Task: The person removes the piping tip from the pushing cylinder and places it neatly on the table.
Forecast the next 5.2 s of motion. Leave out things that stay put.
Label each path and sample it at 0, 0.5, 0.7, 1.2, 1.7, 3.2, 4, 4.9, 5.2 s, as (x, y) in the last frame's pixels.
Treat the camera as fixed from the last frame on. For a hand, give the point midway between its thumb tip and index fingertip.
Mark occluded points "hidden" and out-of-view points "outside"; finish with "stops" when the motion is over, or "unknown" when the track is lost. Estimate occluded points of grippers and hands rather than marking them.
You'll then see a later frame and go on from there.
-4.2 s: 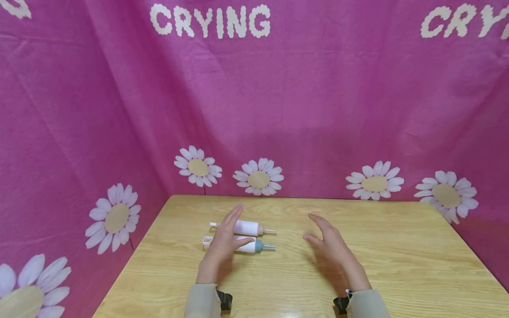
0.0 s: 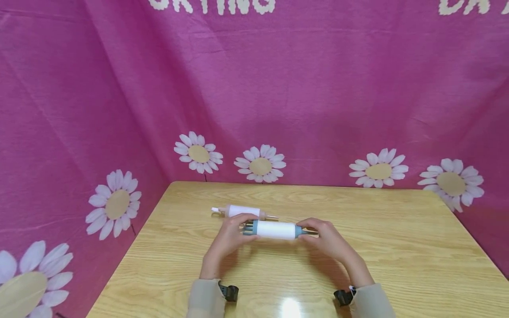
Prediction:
white piping cylinder with blue plunger cap: (274, 230) (291, 232) (297, 234) (296, 232) (295, 232) (291, 233) stops
blue piping tip: (309, 232) (328, 235) (334, 237) (335, 236) (337, 236) (328, 234) (335, 236) (322, 235) (324, 236)
blue screw ring: (298, 231) (317, 234) (323, 235) (322, 233) (320, 235) (317, 233) stops
left hand: (262, 224) (279, 226) (284, 227) (283, 227) (281, 227) (278, 229) stops
right hand: (298, 229) (316, 231) (321, 234) (324, 223) (321, 230) (318, 230) (320, 229) (320, 226) (318, 231)

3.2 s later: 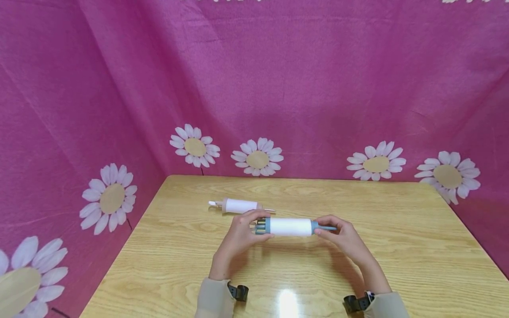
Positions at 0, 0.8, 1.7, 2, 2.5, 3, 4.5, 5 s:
blue piping tip: (325, 228) (332, 230) (320, 229) (321, 230) (325, 231) (320, 230) (315, 237) (315, 238)
blue screw ring: (314, 227) (314, 228) (313, 228) (314, 230) (314, 229) (314, 229) (313, 237) (313, 238)

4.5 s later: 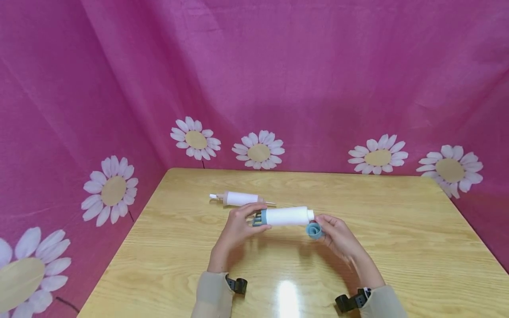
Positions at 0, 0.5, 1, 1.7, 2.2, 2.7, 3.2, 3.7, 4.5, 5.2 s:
white piping cylinder with blue plunger cap: (284, 216) (282, 217) (283, 222) (284, 229) (282, 232) stops
blue piping tip: (316, 231) (316, 232) (320, 234) (322, 235) (322, 235) (321, 236) (320, 235) (316, 233) (308, 232) (300, 234)
blue screw ring: (314, 231) (314, 232) (318, 233) (320, 234) (319, 234) (318, 235) (318, 234) (314, 233) (306, 232) (299, 234)
left hand: (271, 215) (270, 216) (270, 220) (272, 225) (271, 227) (270, 229) (271, 227) (273, 223) (291, 226) (301, 231)
right hand: (313, 217) (315, 219) (320, 222) (321, 222) (320, 222) (319, 223) (317, 221) (314, 220) (306, 220) (298, 223)

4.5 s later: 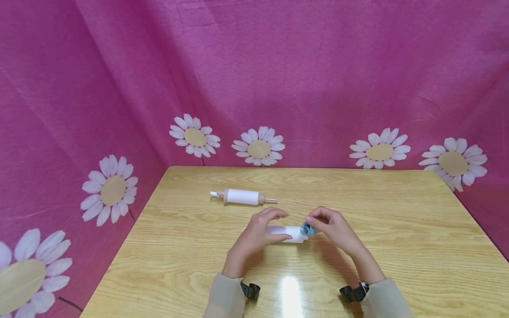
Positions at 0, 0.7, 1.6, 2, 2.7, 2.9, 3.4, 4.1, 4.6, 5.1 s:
blue piping tip: (309, 229) (301, 231) (299, 227) (306, 228) (307, 223) (306, 223) (295, 224) stops
blue screw ring: (307, 229) (300, 231) (297, 226) (297, 223) (296, 222) (298, 223) (301, 225) stops
left hand: (291, 224) (301, 228) (299, 224) stops

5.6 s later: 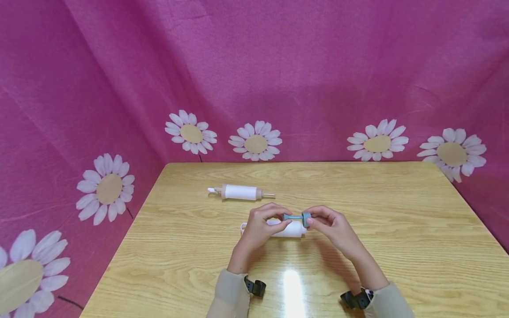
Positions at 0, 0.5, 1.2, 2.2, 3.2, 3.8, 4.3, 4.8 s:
blue piping tip: (292, 217) (298, 218) (311, 220) (326, 222) (326, 222) (330, 224) (331, 225) (331, 229)
blue screw ring: (306, 219) (322, 220) (342, 221) (362, 224) (357, 225) (355, 229) stops
left hand: (293, 215) (299, 217) (312, 219) (327, 221) (328, 221) (330, 223) (333, 225) (333, 227)
right hand: (307, 214) (322, 213) (342, 214) (362, 218) (354, 221) (353, 225) stops

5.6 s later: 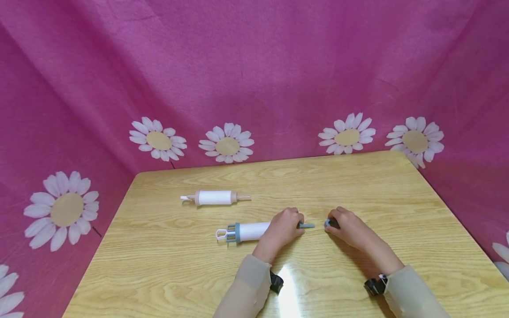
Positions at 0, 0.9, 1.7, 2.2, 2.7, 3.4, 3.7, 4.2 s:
left hand: (302, 226) (304, 225) (292, 205) (259, 197) (227, 196) (211, 191) (208, 194) (209, 202)
right hand: (327, 221) (326, 221) (321, 210) (308, 208) (293, 207) (281, 208) (277, 209) (277, 210)

